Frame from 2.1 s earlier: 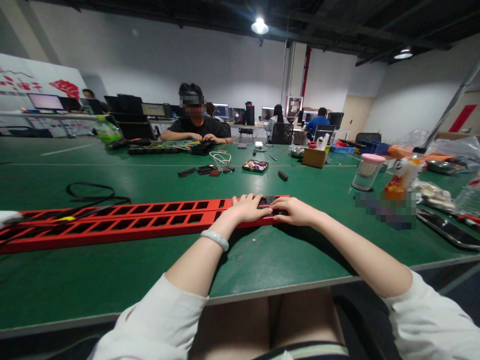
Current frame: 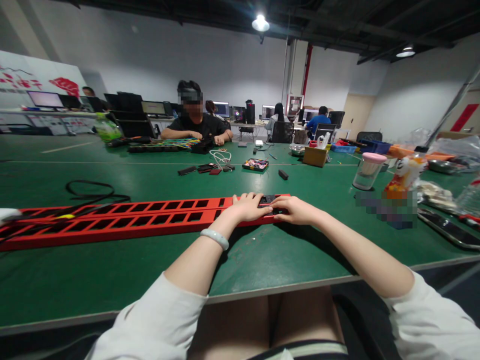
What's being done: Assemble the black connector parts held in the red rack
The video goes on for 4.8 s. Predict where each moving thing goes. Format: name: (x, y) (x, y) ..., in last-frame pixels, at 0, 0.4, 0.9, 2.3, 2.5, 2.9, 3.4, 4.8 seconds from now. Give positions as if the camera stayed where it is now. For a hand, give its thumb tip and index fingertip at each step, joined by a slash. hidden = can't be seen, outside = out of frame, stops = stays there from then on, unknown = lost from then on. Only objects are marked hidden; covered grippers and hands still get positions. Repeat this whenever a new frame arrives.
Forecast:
right hand: (277, 219)/(268, 211) (278, 218)/(271, 209) (289, 211)/(275, 203) (278, 215)/(275, 200) (277, 216)/(274, 201) (276, 215)/(272, 204) (275, 217)/(268, 205) (279, 207)/(269, 201)

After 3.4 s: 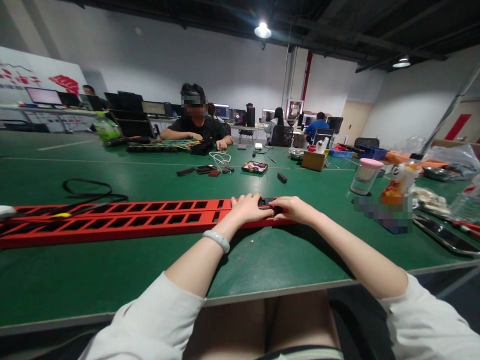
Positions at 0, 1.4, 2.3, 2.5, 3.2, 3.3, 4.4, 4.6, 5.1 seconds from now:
black socket housing: (277, 210) (275, 210) (260, 215) (256, 215) (256, 217) (256, 217) (281, 202) (293, 189) (291, 192)
left hand: (275, 212)/(262, 201) (272, 210)/(262, 201) (245, 190)/(244, 194) (243, 190)/(243, 194) (246, 191)/(244, 196) (245, 191)/(244, 196) (244, 190)/(243, 198) (246, 190)/(244, 198) (249, 190)/(246, 199)
right hand: (274, 220)/(267, 207) (278, 210)/(269, 203) (249, 207)/(261, 199) (251, 198)/(263, 193) (247, 197)/(255, 195) (248, 196)/(256, 193) (256, 200)/(258, 200) (269, 189)/(270, 187) (273, 189)/(275, 194)

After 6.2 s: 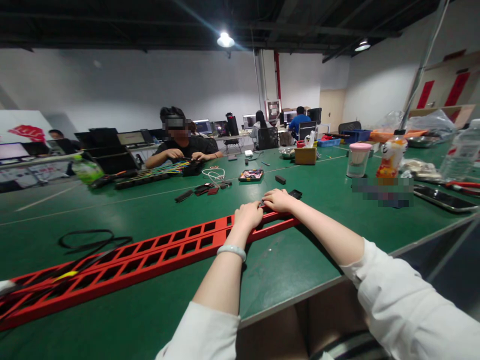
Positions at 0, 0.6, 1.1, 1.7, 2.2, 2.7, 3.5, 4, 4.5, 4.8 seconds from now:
black connector module: (263, 205) (260, 203) (262, 205) (264, 208) (258, 211) (258, 212) (255, 213) stops
left hand: (261, 208)/(262, 204) (258, 207)/(258, 196) (262, 207)/(263, 200) (262, 220)/(264, 209) (261, 218)/(261, 207) (260, 219)/(259, 211) (258, 218)/(253, 216) stops
right hand: (265, 203)/(262, 202) (263, 204)/(253, 194) (264, 205)/(255, 196) (265, 212)/(257, 202) (264, 214)/(255, 205) (263, 214)/(253, 204) (260, 216)/(252, 207) (259, 216)/(252, 209) (259, 218)/(251, 212) (261, 218)/(252, 214)

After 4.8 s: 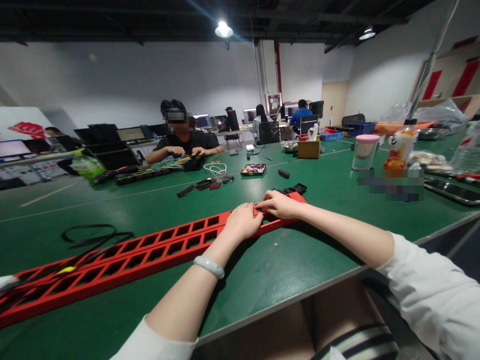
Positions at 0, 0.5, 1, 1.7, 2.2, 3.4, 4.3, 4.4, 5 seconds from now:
right hand: (264, 211)/(255, 208) (265, 210)/(257, 207) (265, 210)/(257, 207) (262, 207)/(259, 202) (262, 208)/(260, 205) (264, 208)/(260, 201) (262, 189)/(261, 167) (258, 206)/(254, 192) (263, 203)/(260, 192)

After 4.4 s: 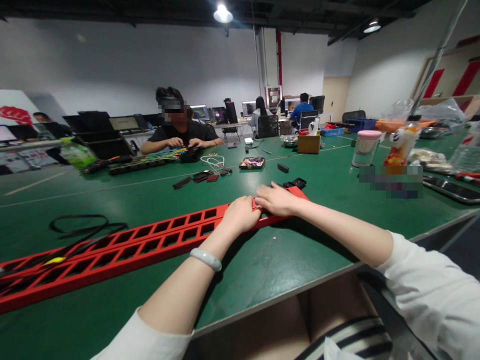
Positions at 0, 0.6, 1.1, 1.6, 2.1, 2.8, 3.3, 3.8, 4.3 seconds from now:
small black connector part: (288, 184) (288, 184) (288, 184) (272, 183) (273, 187) (274, 190) (271, 193) (269, 195) (269, 196)
right hand: (256, 199)/(252, 185) (262, 196)/(258, 185) (266, 195)/(268, 193) (272, 188)/(269, 180) (277, 185)/(274, 182) (275, 200)/(270, 190) (274, 201)/(269, 190) (273, 201)/(267, 194) (271, 197)/(267, 197)

